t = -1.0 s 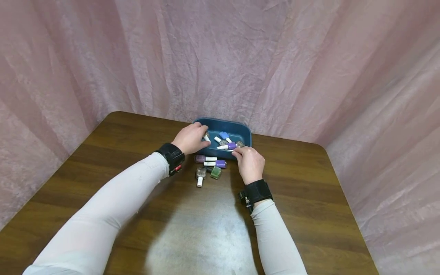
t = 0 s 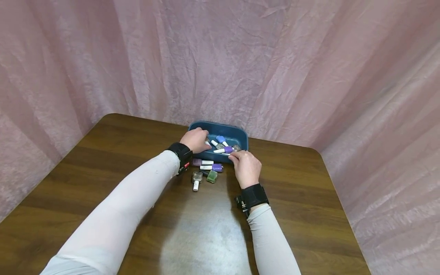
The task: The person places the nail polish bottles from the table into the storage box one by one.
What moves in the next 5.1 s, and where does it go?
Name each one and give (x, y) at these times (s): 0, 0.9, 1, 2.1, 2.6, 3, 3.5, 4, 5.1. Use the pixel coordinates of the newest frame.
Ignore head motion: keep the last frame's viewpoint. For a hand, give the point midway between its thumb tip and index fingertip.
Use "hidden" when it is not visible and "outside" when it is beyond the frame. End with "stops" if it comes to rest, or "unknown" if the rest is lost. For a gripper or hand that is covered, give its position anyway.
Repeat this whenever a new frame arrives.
left hand: (208, 142) (208, 143) (208, 143) (208, 144) (209, 139) (210, 136) (210, 137) (211, 141) (210, 160)

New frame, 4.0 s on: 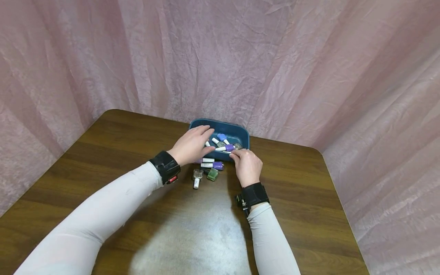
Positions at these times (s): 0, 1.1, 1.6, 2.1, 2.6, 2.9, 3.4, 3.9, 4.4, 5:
left hand: (212, 139) (211, 158) (208, 166) (205, 171) (204, 174) (204, 175) (201, 178) stops

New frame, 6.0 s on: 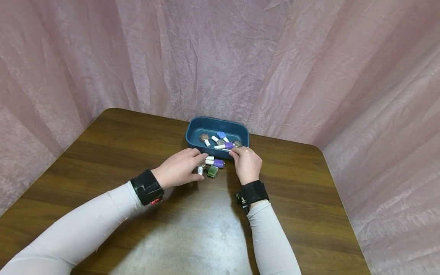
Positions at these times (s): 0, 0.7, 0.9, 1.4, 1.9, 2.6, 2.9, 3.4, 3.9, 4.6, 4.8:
clear silvery glitter nail polish bottle with white cap: (201, 168) (206, 150) (208, 146) (211, 139) stops
left hand: (203, 167) (208, 150) (210, 146) (213, 138) (213, 134) (211, 136) stops

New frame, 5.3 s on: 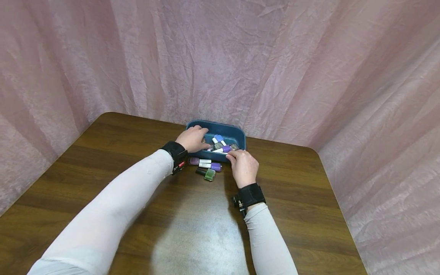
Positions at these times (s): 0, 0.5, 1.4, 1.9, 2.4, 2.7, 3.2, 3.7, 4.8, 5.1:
left hand: (207, 138) (207, 137) (208, 147) (209, 160) (205, 171) (205, 175) (203, 176) (202, 176) (200, 176) (202, 174)

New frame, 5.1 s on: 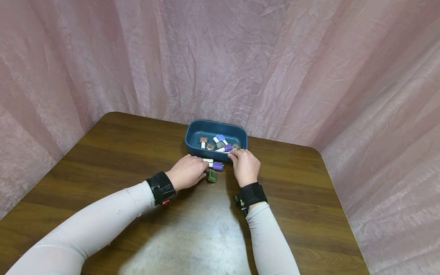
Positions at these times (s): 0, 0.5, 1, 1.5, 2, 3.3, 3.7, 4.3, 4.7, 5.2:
green nail polish bottle with black cap: (211, 176) (218, 170) (218, 158) (217, 153) (213, 143) stops
left hand: (204, 172) (210, 166) (210, 156) (209, 150) (206, 142) stops

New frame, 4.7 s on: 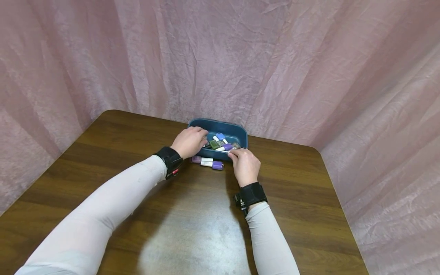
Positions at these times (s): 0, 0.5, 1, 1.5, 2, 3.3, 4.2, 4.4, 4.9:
left hand: (206, 138) (207, 141) (209, 146) (209, 154) (207, 159) (199, 164) (198, 166) stops

